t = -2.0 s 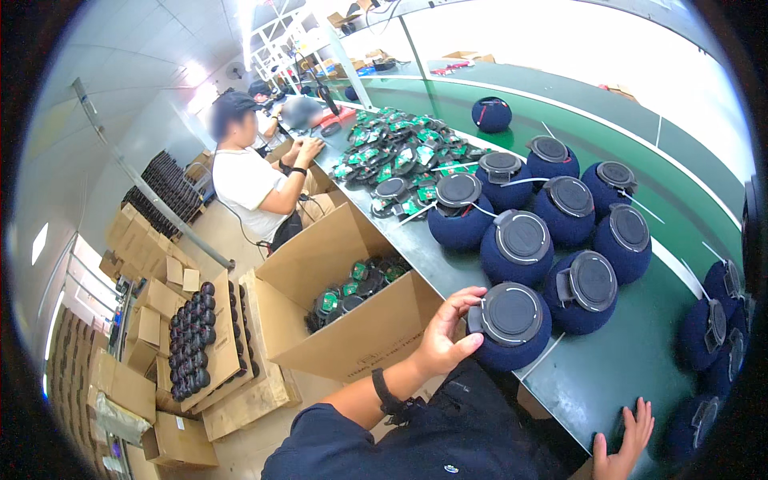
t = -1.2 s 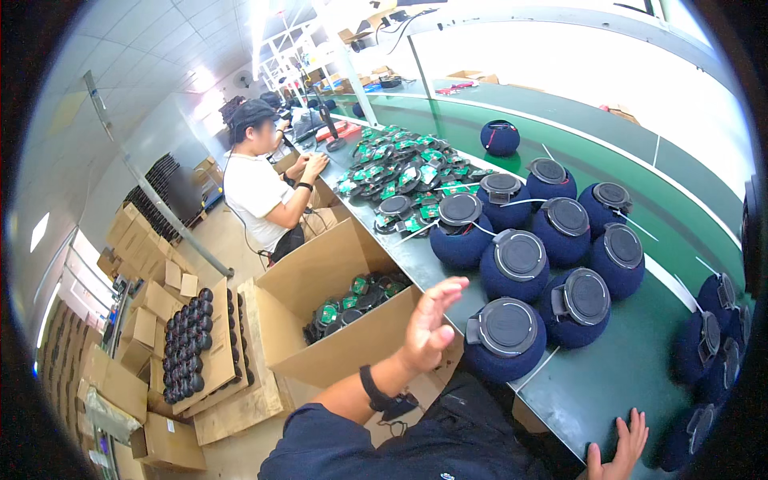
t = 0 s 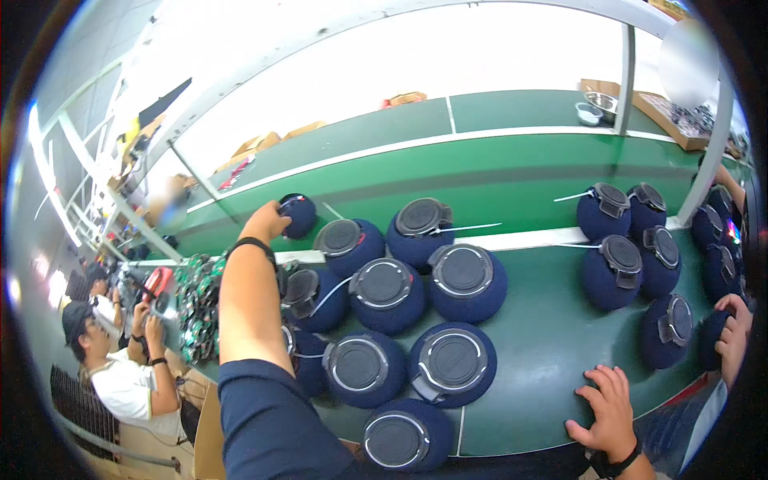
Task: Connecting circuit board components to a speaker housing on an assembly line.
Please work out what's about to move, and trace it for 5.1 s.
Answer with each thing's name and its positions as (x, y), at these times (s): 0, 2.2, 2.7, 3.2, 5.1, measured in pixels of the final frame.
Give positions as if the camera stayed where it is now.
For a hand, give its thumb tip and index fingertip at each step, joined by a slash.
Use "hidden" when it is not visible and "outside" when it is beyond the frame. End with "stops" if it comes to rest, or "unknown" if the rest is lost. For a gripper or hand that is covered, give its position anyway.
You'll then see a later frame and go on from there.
open navy speaker housing with wires: (296, 215) hidden (544, 410) (547, 386) (540, 381)
right hand: (568, 425)/(583, 394) (552, 420)/(564, 389) (557, 420)/(568, 387) (577, 400)/(585, 372) (568, 414)/(574, 388)

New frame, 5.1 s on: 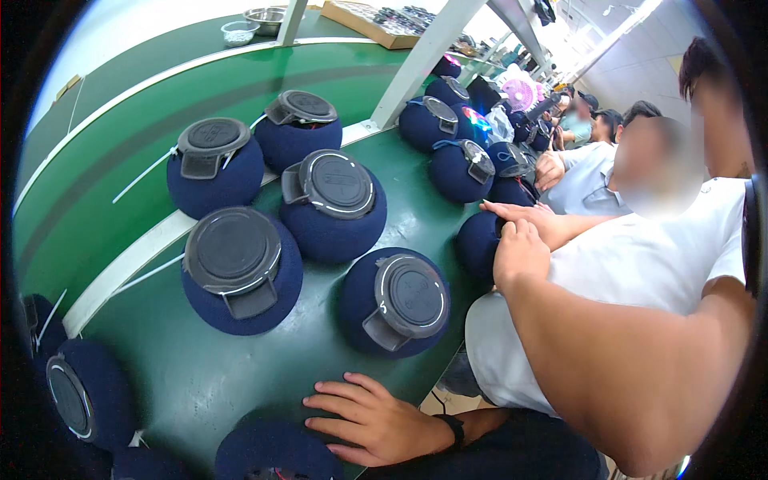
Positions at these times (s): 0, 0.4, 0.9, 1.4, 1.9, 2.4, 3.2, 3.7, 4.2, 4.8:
left hand: outside outside outside outside/(240, 472) outside/(245, 464) outside/(254, 450) (316, 475)/(266, 419) (319, 470)/(268, 403) (328, 446)/(283, 367) (327, 430)/(288, 350)

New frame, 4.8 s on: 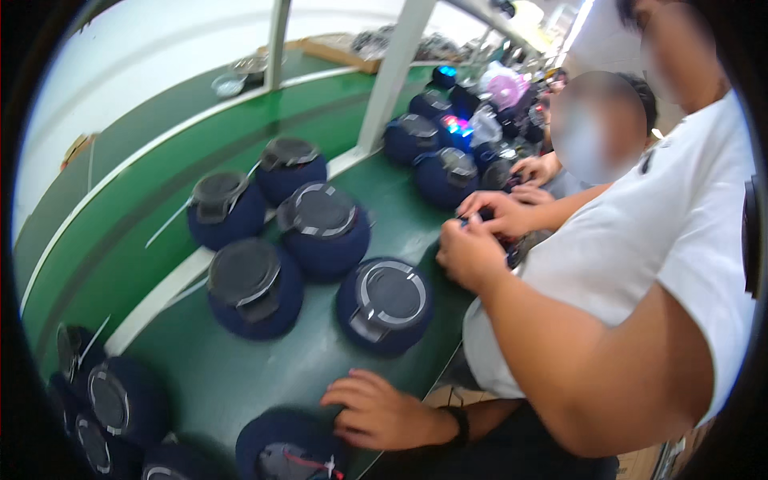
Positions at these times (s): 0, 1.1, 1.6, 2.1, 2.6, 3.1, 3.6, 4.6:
open navy speaker housing with wires: (288, 448) (288, 448) (287, 449) (281, 472) (276, 479) (278, 474) (283, 472) (261, 463)
right hand: (345, 435)/(348, 423) (384, 367)/(357, 331) (338, 475)/(309, 439) outside/(305, 472) outside/(291, 470) (302, 472)/(289, 460) (336, 474)/(321, 462) (262, 472)/(248, 453)

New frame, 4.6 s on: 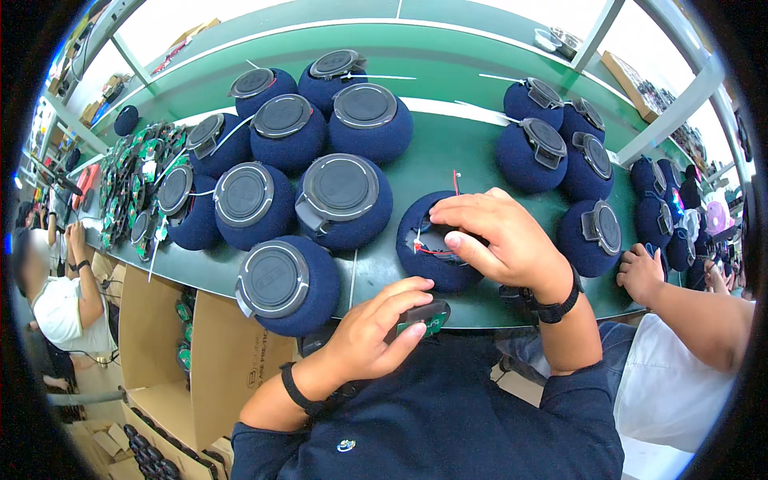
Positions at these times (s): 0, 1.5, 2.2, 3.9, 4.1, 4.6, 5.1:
black round cap with green circuit board: (422, 319) (394, 262) (406, 232) (421, 241) (416, 240) (403, 254) (398, 249)
left hand: (420, 328)/(427, 296) (387, 273)/(343, 215) (402, 243)/(361, 185) (422, 253)/(387, 193) (417, 255)/(377, 199) (392, 269)/(354, 219) (390, 265)/(351, 218)
right hand: (446, 242)/(444, 226) (459, 240)/(449, 226) (439, 261)/(433, 255) (446, 266)/(453, 257) (450, 263)/(459, 246) (464, 169)/(446, 157) (487, 171)/(466, 163)

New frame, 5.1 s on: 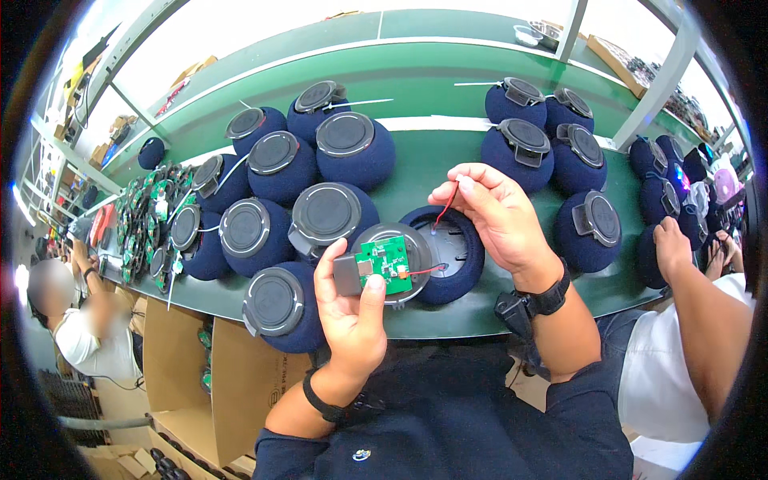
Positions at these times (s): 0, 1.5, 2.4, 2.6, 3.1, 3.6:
black round cap with green circuit board: (386, 264) (396, 250) (399, 249) (403, 248) (388, 243) (376, 249)
left hand: (379, 280)/(341, 240) (396, 271)/(357, 220) (397, 265)/(366, 211) (401, 266)/(365, 213) (385, 261)/(348, 214) (361, 261)/(324, 228)
right hand: (463, 180)/(444, 175) (428, 253)/(425, 203) (431, 253)/(430, 201) (433, 254)/(435, 200) (418, 264)/(413, 209) (422, 275)/(422, 228)

